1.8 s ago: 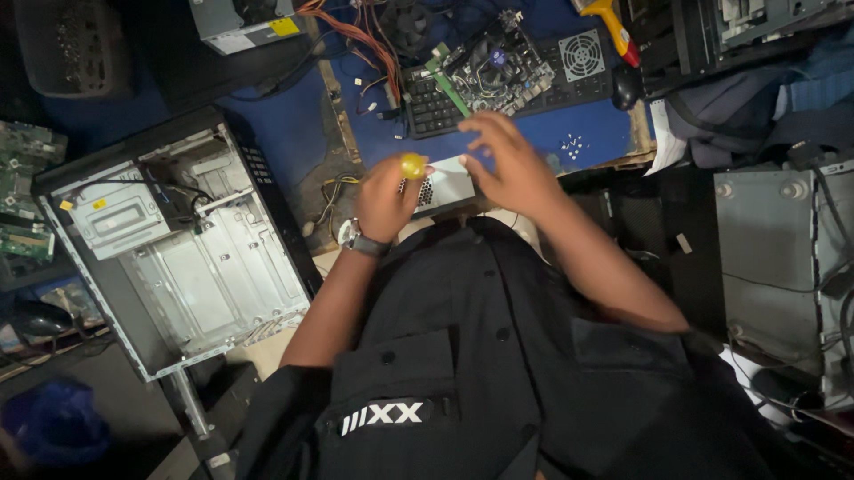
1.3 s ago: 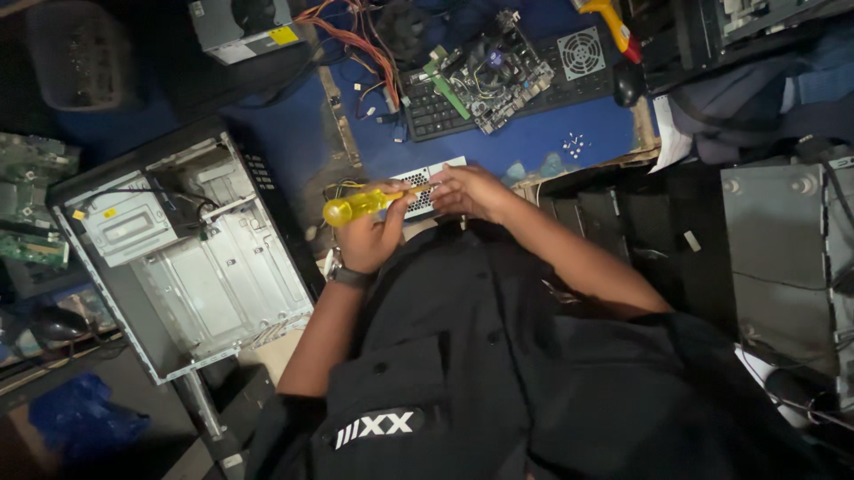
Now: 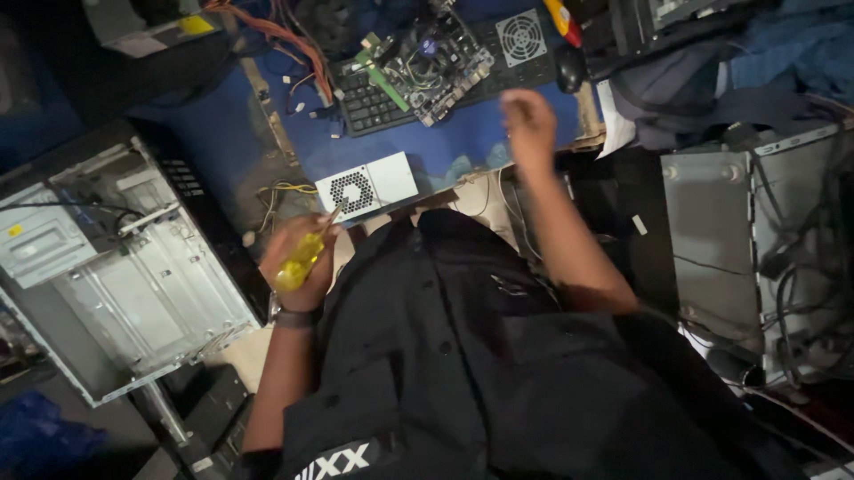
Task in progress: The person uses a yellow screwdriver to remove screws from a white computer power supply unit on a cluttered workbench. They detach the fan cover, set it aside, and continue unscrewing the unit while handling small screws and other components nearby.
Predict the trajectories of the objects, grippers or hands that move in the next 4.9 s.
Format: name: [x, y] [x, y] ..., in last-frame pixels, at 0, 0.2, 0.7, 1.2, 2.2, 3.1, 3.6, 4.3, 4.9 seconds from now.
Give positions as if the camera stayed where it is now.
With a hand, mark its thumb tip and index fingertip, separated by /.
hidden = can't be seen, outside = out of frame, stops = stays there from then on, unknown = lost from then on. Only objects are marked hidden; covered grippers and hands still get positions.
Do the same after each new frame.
yellow screwdriver: [307, 251] [313, 235] [259, 241] [270, 234] [309, 249] [304, 259] [303, 266] [315, 198] [330, 211]
left hand: [337, 227]/[321, 223] [334, 226]/[324, 217] [288, 237]/[274, 231] [300, 231]/[286, 228] [336, 240]/[328, 240] [331, 247]/[322, 245] [329, 254]/[323, 256] [317, 217]/[307, 205] [328, 218]/[324, 201]
right hand: [508, 93]/[508, 88] [376, 198]/[364, 171] [519, 129]/[523, 117] [511, 124]/[517, 121] [488, 39]/[486, 35] [478, 5]/[482, 3] outside [342, 197]/[309, 154] [308, 225]/[296, 197]

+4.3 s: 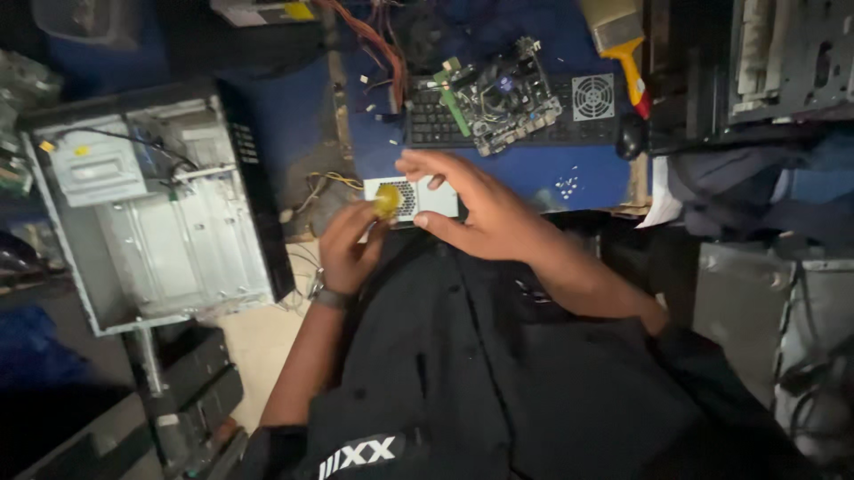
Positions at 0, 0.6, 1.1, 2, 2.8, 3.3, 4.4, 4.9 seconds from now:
yellow screwdriver: [387, 203] [405, 222] [405, 229] [403, 233] [401, 247] [411, 247] hidden [413, 233]
left hand: [382, 220]/[378, 207] [393, 224]/[396, 208] [393, 228]/[399, 214] [393, 234]/[390, 219] [396, 240]/[384, 226] [397, 241]/[395, 224] [393, 239]/[398, 233] [393, 236]/[395, 221]
right hand: [428, 214]/[412, 167] [386, 231]/[385, 202] [381, 238]/[384, 210] [384, 245]/[383, 213] [384, 263]/[376, 223] [386, 255]/[385, 247] [363, 228]/[388, 253] [368, 236]/[380, 241]

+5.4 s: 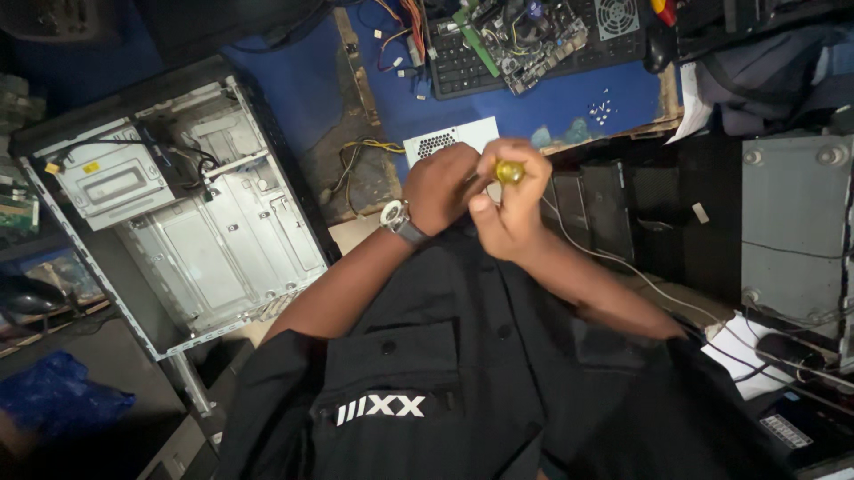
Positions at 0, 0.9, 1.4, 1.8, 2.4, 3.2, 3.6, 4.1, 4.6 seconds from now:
yellow screwdriver: [504, 173] [535, 157] [508, 184] [478, 158] [472, 167] [493, 183] [487, 167] [461, 181] [479, 207]
left hand: [485, 179]/[475, 169] [488, 180]/[492, 167] [484, 185]/[482, 163] [471, 170]/[465, 151] [469, 175]/[455, 160] [482, 181]/[475, 170] [466, 191]/[466, 175] [466, 184]/[469, 174] [478, 186]/[462, 185]
right hand: [480, 192]/[510, 156] [504, 173]/[525, 181] [477, 194]/[491, 192] [466, 198]/[486, 153] [493, 201]/[485, 161] [500, 211]/[504, 167] [507, 211]/[501, 184] [528, 178]/[509, 147] [505, 230]/[499, 186]

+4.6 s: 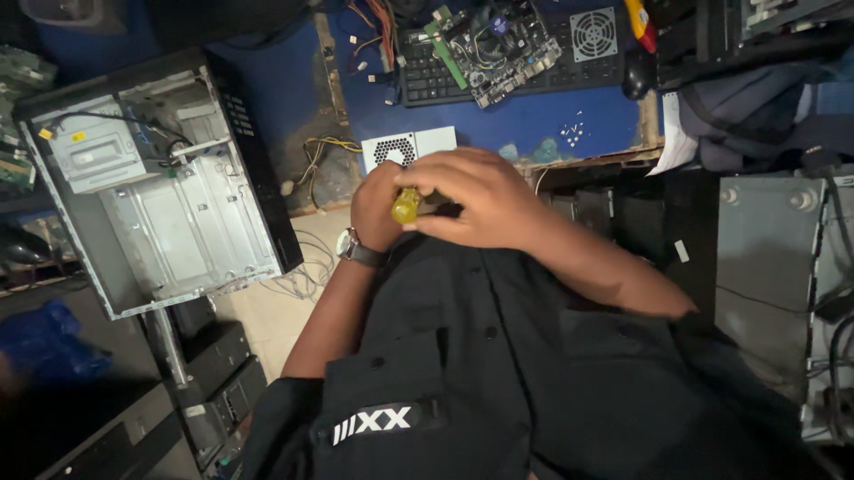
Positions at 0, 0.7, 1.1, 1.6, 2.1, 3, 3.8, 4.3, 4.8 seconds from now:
yellow screwdriver: [407, 205] [405, 192] [363, 192] [338, 206] [346, 200] [334, 187] [325, 190] [323, 174] [319, 171]
paintbrush with yellow and red handle: [634, 11] [634, 11] [634, 11] [634, 11] [634, 11] [634, 11] [634, 11] outside outside
left hand: [422, 187]/[406, 184] [412, 190]/[415, 181] [404, 187]/[397, 176] [372, 211]/[363, 196] [378, 209]/[369, 196] [369, 195]/[356, 181] [364, 192]/[347, 180] [364, 182]/[349, 171] [361, 177]/[354, 174]
right hand: [415, 228]/[406, 181] [452, 171]/[436, 144] [466, 168]/[463, 155] [422, 185]/[422, 172] [424, 174]/[427, 172] [564, 50]/[565, 46] outside [642, 1]/outside [664, 10]/outside

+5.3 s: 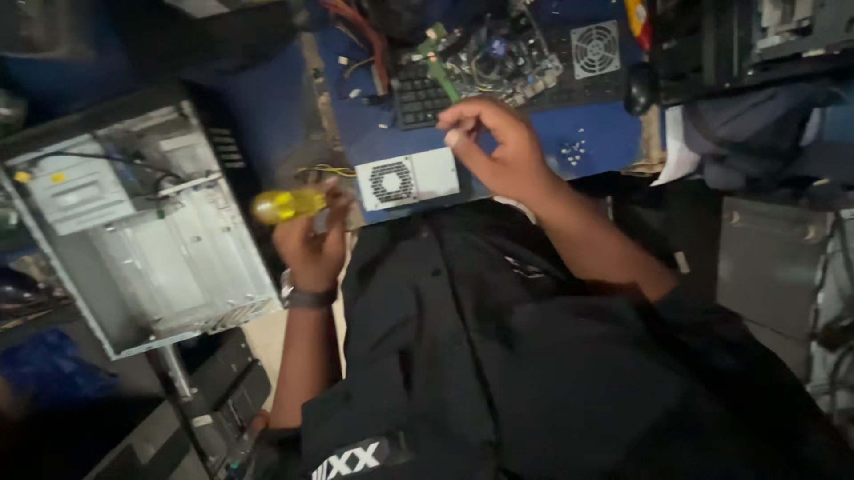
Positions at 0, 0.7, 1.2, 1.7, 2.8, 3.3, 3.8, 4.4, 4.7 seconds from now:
yellow screwdriver: [299, 203] [363, 206] [364, 214] [357, 221] hidden [359, 213] [350, 210] [361, 225] [367, 233]
white power supply unit: [407, 179] [407, 179] [407, 179] [407, 179] [388, 177] [333, 198] [318, 198] [287, 208] [287, 208]
left hand: [340, 198]/[332, 183] [358, 217]/[358, 201] [358, 217]/[360, 202] [359, 219]/[356, 201] [366, 214]/[354, 159] [362, 223]/[366, 211] [366, 218]/[363, 206] [370, 226]/[369, 218] [363, 228]/[368, 209]
right hand: [451, 136]/[447, 120] [335, 228]/[318, 185] [337, 231]/[318, 190] [321, 251]/[310, 204] [320, 268]/[372, 262] [338, 241]/[330, 212] [327, 265]/[330, 205] [286, 259]/[353, 266] [282, 281]/[320, 238]

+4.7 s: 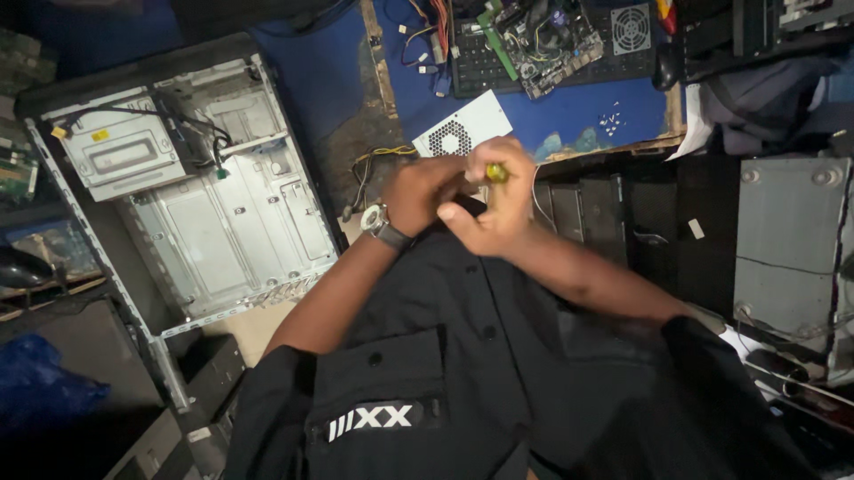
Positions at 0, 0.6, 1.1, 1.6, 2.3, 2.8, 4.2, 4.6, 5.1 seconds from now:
yellow screwdriver: [492, 173] hidden hidden [485, 159] [479, 164] hidden [482, 148] [477, 169] [433, 180]
left hand: [459, 182]/[467, 163] [455, 177]/[459, 167] [461, 178]/[461, 164] [461, 180]/[460, 164] [464, 183]/[450, 167] [454, 176]/[450, 162] [466, 173]/[459, 155] [463, 182]/[470, 163] [457, 174]/[456, 158]
right hand: [447, 203]/[483, 161] [476, 125]/[462, 168] [457, 166]/[479, 174] [435, 205]/[486, 140] [440, 190]/[468, 159] [472, 156]/[461, 161] [477, 169]/[481, 137] [490, 191]/[489, 139] [527, 150]/[518, 134]

